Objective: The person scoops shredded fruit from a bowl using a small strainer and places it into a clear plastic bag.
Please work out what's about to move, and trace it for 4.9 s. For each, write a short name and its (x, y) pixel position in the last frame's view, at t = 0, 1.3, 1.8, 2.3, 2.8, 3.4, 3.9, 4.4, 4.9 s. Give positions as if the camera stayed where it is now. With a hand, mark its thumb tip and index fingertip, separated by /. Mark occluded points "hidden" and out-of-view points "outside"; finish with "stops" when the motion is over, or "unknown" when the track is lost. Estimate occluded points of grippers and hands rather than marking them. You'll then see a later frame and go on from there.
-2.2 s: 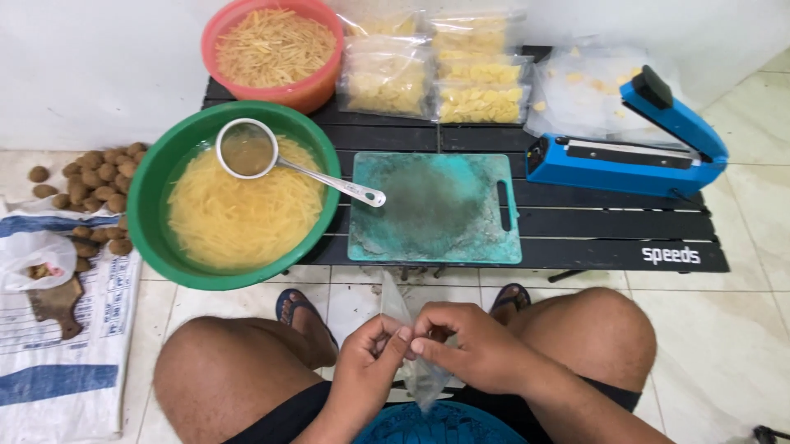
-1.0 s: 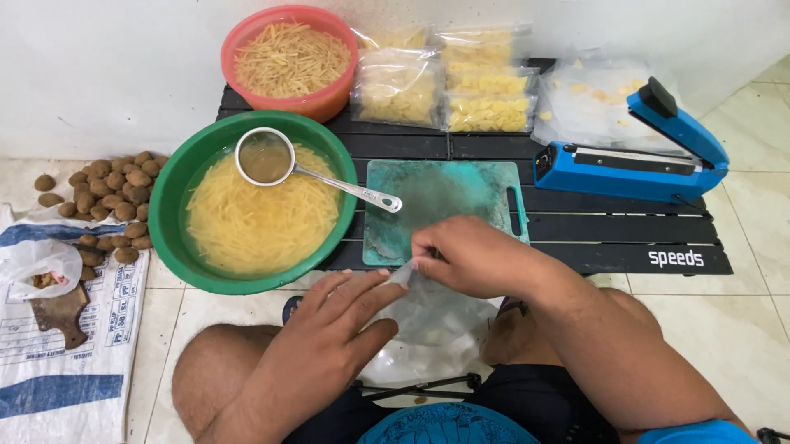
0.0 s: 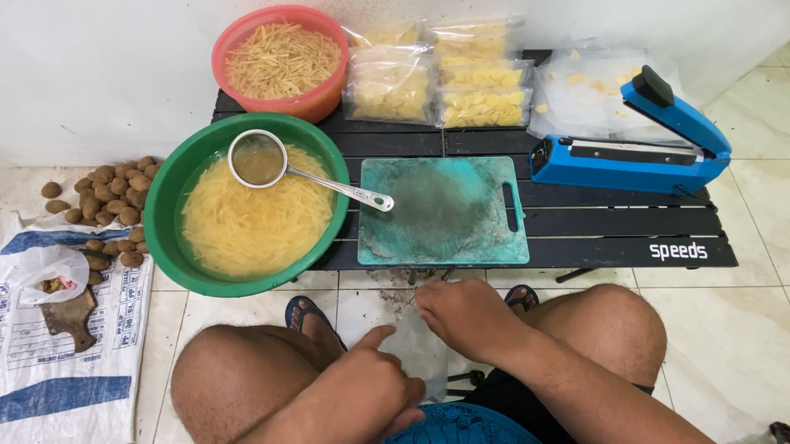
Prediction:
clear plastic bag: (417, 345) (421, 323) (444, 323) (447, 328) (646, 200) (652, 194) (641, 203) (633, 206) (615, 212)
left hand: (413, 417)/(406, 399) (349, 309)/(361, 291) (387, 309)/(388, 304) (408, 308)/(389, 307) (621, 187)/(592, 190) (579, 216)/(580, 185) (545, 234)/(548, 221) (578, 231)/(574, 192) (564, 215)/(567, 215)
right hand: (425, 317)/(430, 313) (494, 308)/(472, 293) (522, 301)/(509, 299) (497, 323)/(494, 305) (671, 182)/(675, 182) (721, 172)/(720, 176) (698, 180)/(702, 187) (669, 189)/(674, 192) (640, 212)/(685, 164)

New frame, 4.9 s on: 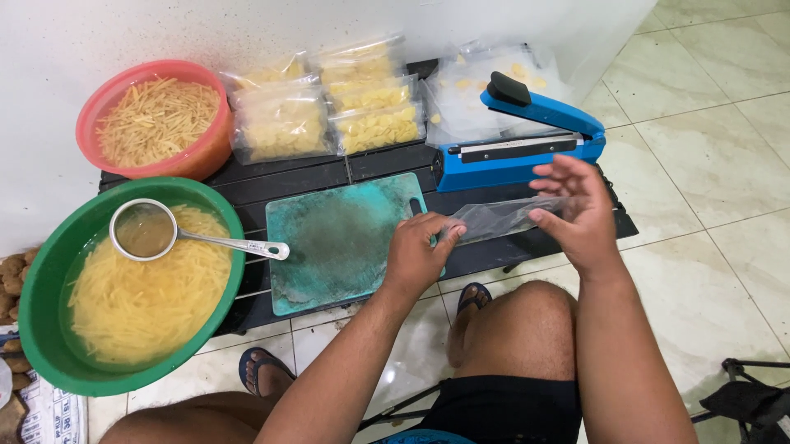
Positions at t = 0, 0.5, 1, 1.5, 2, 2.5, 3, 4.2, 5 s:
clear plastic bag: (504, 217) (495, 220) (495, 234) (497, 231) (495, 237) (498, 219) (494, 225) (532, 225) (512, 221)
small metal strainer: (179, 234) (179, 234) (179, 234) (179, 234) (179, 234) (179, 234) (179, 234) (179, 234) (168, 220)
left hand: (460, 229)/(463, 228) (464, 231)/(465, 229) (456, 252)/(460, 230) (452, 254)/(458, 240) (453, 254)/(456, 245) (450, 251)/(453, 246) (449, 253)/(451, 239) (444, 256)/(450, 240) (476, 269)/(475, 241)
right hand: (523, 213)/(553, 159) (519, 228)/(519, 219) (528, 271)/(537, 273) (512, 281)/(503, 261) (512, 272)/(502, 255) (502, 269)/(494, 248) (507, 266)/(517, 265) (372, 248)/(385, 250) (229, 251)/(193, 235)

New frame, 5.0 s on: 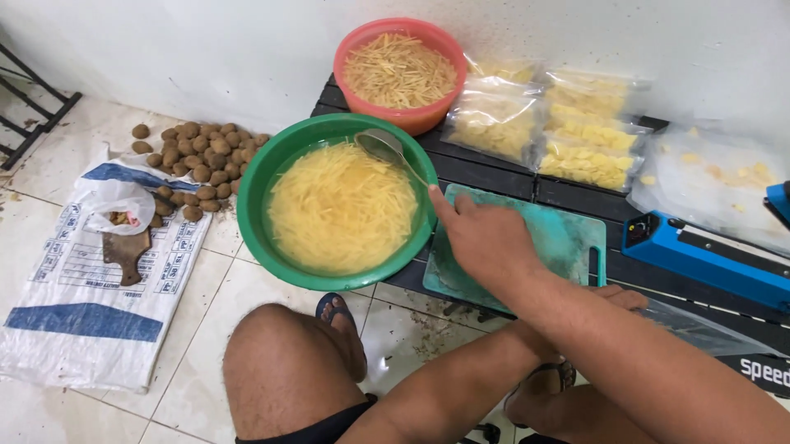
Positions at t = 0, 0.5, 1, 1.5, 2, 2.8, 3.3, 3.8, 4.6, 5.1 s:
clear plastic bag: (697, 329) (710, 338) (670, 330) (708, 329) outside outside (773, 390) (656, 312) (566, 323) (592, 309)
small metal strainer: (405, 163) (408, 188) stops
teal cutting board: (518, 253) (518, 253) (518, 253) (518, 253) (523, 280) (579, 321) (613, 329) (620, 335) (637, 339) (637, 339)
left hand: (619, 351)/(638, 325) (631, 335)/(640, 309) (602, 332)/(616, 323) (615, 330)/(643, 305) (507, 341)/(516, 290) (542, 370)/(574, 345) (575, 385)/(604, 352) (605, 399)/(625, 357) (297, 269)/(292, 273) (286, 260)/(283, 263)
right hand: (459, 218)/(433, 188) (467, 221)/(451, 205) (662, 266)/(643, 239) (776, 349)/(779, 335) outside outside outside (714, 315)/(713, 311) (606, 318)/(609, 311) (635, 311)/(642, 303)

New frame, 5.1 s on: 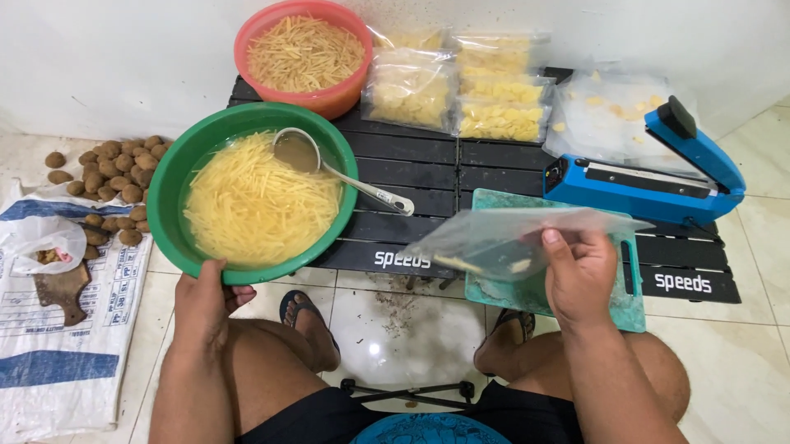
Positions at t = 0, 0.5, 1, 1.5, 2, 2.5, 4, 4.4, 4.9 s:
clear plastic bag: (512, 241) (485, 226) (434, 279) (420, 227) (454, 236) (408, 272) (390, 327) (385, 343) (370, 334)
teal cutting board: (554, 259) (554, 259) (558, 260) (475, 251) (470, 245) stops
left hand: (217, 258)/(218, 262) (261, 317)/(273, 305) (370, 284)/(374, 276) (355, 236)/(361, 232) (406, 224)/(408, 204) (385, 292)/(370, 291) (375, 304)/(361, 312) (383, 320)/(370, 323) (367, 380)/(343, 308)
right hand: (547, 233)/(552, 225) (517, 220)/(523, 209) (581, 252)/(598, 218) (468, 277)/(486, 231) (501, 224)/(507, 222) (467, 289)/(485, 238) (406, 374)/(395, 351) (405, 370)/(422, 366) (398, 374)/(396, 356)

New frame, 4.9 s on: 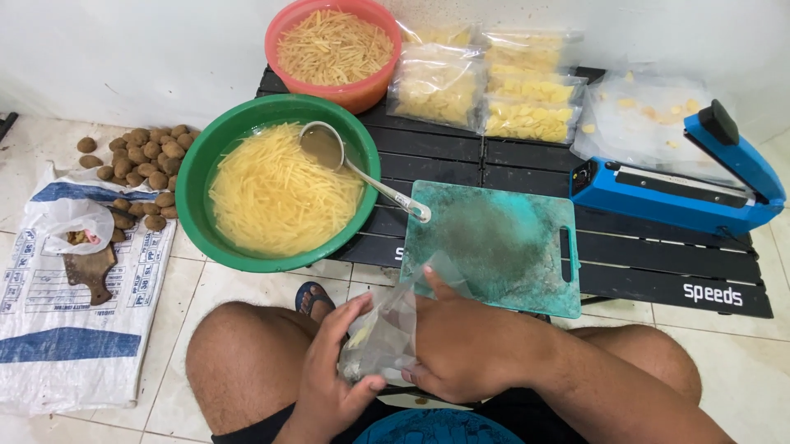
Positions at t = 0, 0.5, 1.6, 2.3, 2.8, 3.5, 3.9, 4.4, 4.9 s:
clear plastic bag: (389, 331) (384, 310) (349, 267) (352, 256) (358, 256) (323, 258) (326, 256) (337, 256) (345, 255)
scoop of yellow shredded fruit: hidden hidden hidden hidden hidden hidden hidden (295, 149) (298, 129)
left hand: (385, 377)/(363, 303) (352, 324)/(349, 320) (299, 299)/(298, 295) (295, 300)/(296, 295) (294, 300)/(293, 296) (261, 296)/(265, 288) (264, 291)/(268, 284) (274, 288)/(278, 280) (278, 287)/(282, 281)
right hand: (415, 373)/(413, 354) (401, 368)/(403, 330) (358, 338)/(367, 289) (421, 240)/(408, 225) (442, 217)/(416, 198) (403, 190)/(388, 176) (401, 189)/(382, 191) (411, 183)/(392, 180) (418, 182)/(401, 177)

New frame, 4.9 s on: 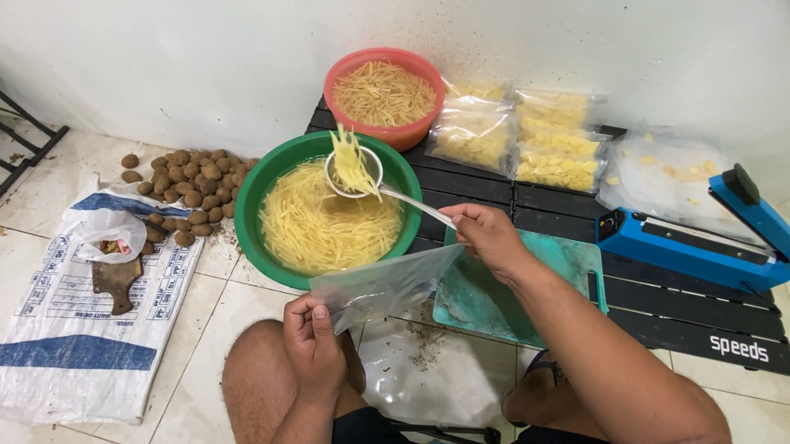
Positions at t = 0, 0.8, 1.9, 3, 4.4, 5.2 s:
small metal strainer: (383, 187) (383, 197) (388, 198) (387, 221) stops
scoop of yellow shredded fruit: (352, 166) (353, 180) (357, 183) (358, 208) (357, 203) (357, 195)
right hand: (457, 222)/(440, 216) (460, 231)/(442, 224) (473, 229)/(455, 224) (466, 249)/(449, 245) stops

